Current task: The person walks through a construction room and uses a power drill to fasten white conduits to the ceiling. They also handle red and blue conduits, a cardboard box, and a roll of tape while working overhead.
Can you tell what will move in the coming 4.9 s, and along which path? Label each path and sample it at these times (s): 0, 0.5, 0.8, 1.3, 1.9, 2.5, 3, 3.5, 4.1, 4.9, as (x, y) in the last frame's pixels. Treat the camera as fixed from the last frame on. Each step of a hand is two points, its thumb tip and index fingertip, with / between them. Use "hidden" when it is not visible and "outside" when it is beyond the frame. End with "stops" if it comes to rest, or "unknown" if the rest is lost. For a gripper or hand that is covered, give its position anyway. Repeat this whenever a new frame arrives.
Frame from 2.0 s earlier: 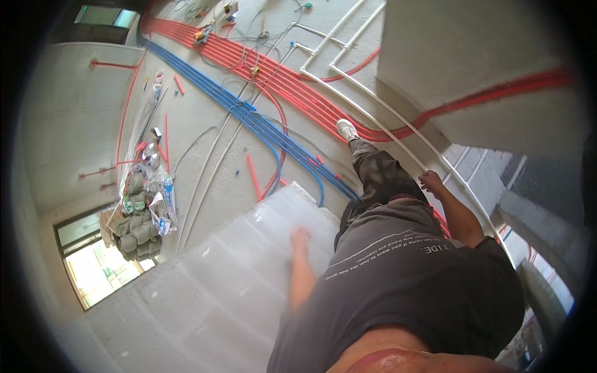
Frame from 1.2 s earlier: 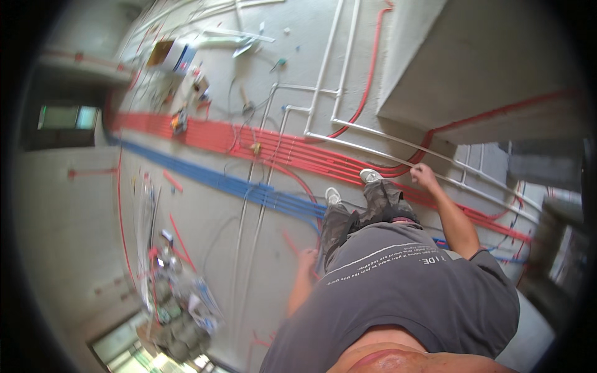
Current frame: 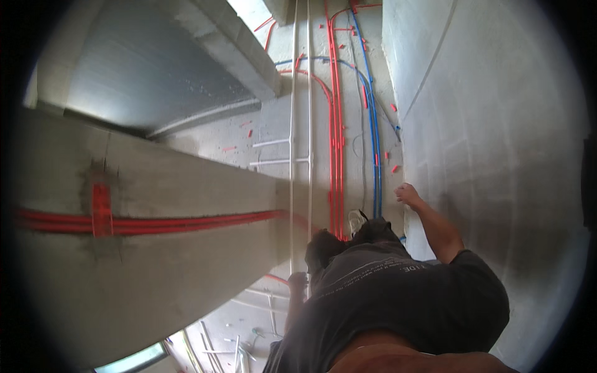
left hand: (310, 277)/(304, 278) (282, 188)/(281, 186) (281, 117)/(280, 118) (290, 78)/(290, 79) (295, 34)/(295, 36) (285, 1)/(286, 3) outside outside outside outside
right hand: (394, 190)/(395, 192) (374, 111)/(376, 115) (397, 129)/(398, 135) (383, 69)/(385, 73) (363, 13)/(365, 15) outside outside outside outside outside

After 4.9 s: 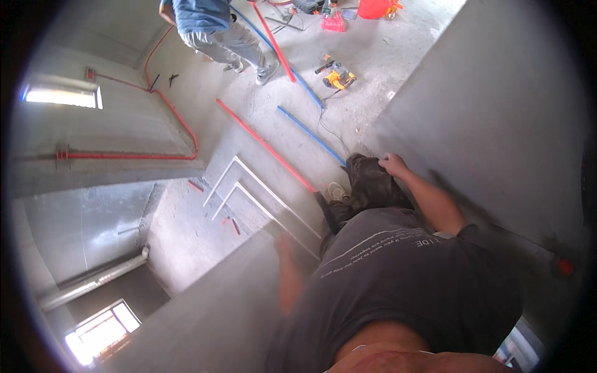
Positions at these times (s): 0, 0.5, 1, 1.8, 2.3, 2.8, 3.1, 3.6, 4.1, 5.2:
grey plastic tool case: (310, 5) (310, 5) (310, 5) (310, 5) (310, 5) (310, 5) (310, 5) (314, 5) (314, 4) outside
dark cordless drill: hidden outside outside outside outside outside outside (381, 17) (371, 5) (371, 5)
left hand: (286, 232)/(289, 232) (287, 190)/(288, 192) (273, 99)/(272, 102) outside (308, 7)/(308, 9) (316, 12)/(316, 14) (320, 11)/(319, 13) (321, 13)/(319, 12) (323, 12)/(320, 12) outside
right hand: (379, 162)/(383, 162) (332, 94)/(336, 95) (363, 55)/(366, 55) (374, 1)/(378, 4) outside outside (355, 1)/(360, 1) (378, 24)/(387, 25) (350, 11)/(353, 11) (329, 7)/(329, 8)

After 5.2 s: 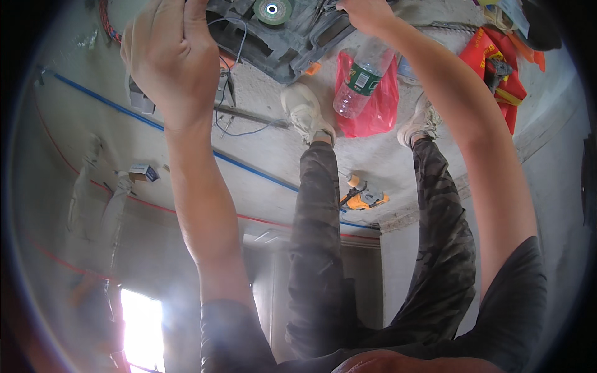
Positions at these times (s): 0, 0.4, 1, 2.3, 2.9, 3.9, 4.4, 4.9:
grey plastic tool case: (266, 33) (252, 47) (255, 41) (254, 23) (272, 34) outside hidden hidden
metal drill bit: hidden hidden hidden hidden (387, 21) outside (260, 359) (281, 345)
left hand: outside outside outside outside (270, 27)/(253, 14) outside (269, 362)/(266, 358) (279, 347)/(277, 345)
right hand: (353, 14)/(347, 11) (347, 3)/outside (327, 19)/(327, 13) outside (385, 32)/(388, 26) outside (252, 359)/(254, 357) (281, 345)/(284, 344)

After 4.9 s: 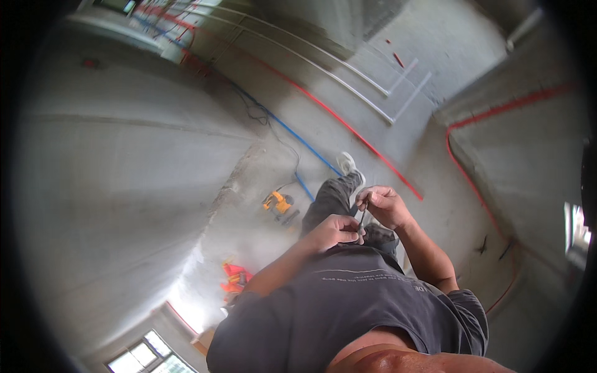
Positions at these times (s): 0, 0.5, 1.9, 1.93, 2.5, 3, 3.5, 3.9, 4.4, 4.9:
metal drill bit: (363, 214) (396, 97) hidden hidden hidden hidden hidden (150, 2) hidden hidden
left hand: (358, 235)/(363, 233) (272, 103)/(272, 106) (171, 61)/(173, 62) (170, 60)/(171, 62) (162, 47)/(162, 49) (148, 41)/(149, 43) (142, 38)/(143, 40) (142, 34)/(142, 35) (129, 28)/(130, 29) (129, 29)/(130, 30)
right hand: (374, 193)/(362, 199) (387, 75)/(386, 83) (247, 8)/(249, 9) (244, 9)/(245, 10) outside (185, 4)/(188, 3) (172, 6)/(173, 5) (149, 2)/(151, 2) (153, 6)/(154, 6) (144, 1)/(145, 1)

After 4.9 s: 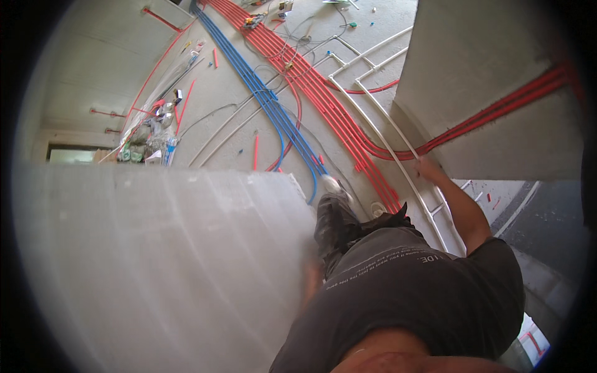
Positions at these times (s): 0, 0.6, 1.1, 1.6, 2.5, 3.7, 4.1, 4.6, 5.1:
metal drill bit: hidden hidden (295, 40) (263, 19) (231, 2) (235, 16) (242, 16) stops
left hand: (322, 263)/(322, 264) (220, 130)/(222, 131) (212, 99)/(214, 103) (197, 63)/(197, 65) (231, 1)/(232, 4) (242, 23)/(244, 21) (244, 28)/(245, 28) stops
right hand: (412, 166)/(416, 169) (348, 146)/(352, 152) (294, 36)/(297, 41) (259, 39)/(262, 42) (235, 3)/(234, 5) (236, 15)/(238, 15) (241, 15)/(244, 15) stops

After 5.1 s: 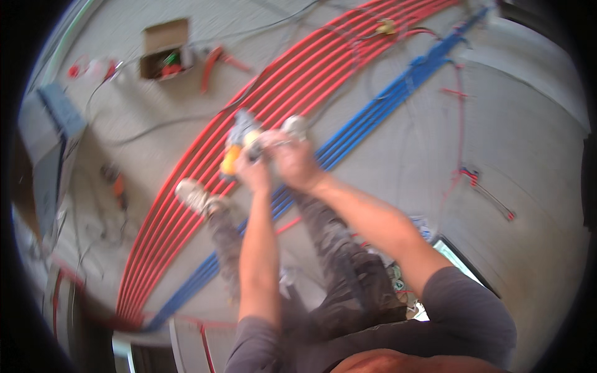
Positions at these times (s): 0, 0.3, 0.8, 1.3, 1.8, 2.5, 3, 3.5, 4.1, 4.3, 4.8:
yellow and grey rotary hammer drill: (241, 142) (244, 143) (245, 141) (241, 141) (241, 142) (243, 137) (247, 137) (239, 145) (239, 140) (238, 141) (293, 298)
metal drill bit: (283, 144) (282, 150) (262, 146) (249, 141) (256, 140) (253, 137) (265, 147) (281, 153) (253, 154) (225, 154) (216, 351)
left hand: (263, 149)/(252, 147) (263, 151)/(250, 147) (268, 143)/(249, 126) (260, 139)/(249, 119) (256, 144)/(250, 124) (258, 143)/(248, 123) (262, 147)/(255, 124) (274, 149)/(264, 127) (249, 150)/(238, 142) (248, 150)/(239, 150) (283, 337)/(284, 334)
right hand: (270, 146)/(264, 141) (275, 150)/(272, 145) (262, 155)/(257, 145) (247, 148)/(254, 140) (261, 159)/(260, 153) (259, 155)/(258, 151) (267, 158)/(267, 156) (270, 154)/(276, 150) (251, 160)/(241, 153) (277, 179)/(278, 153) (338, 279)/(348, 262)

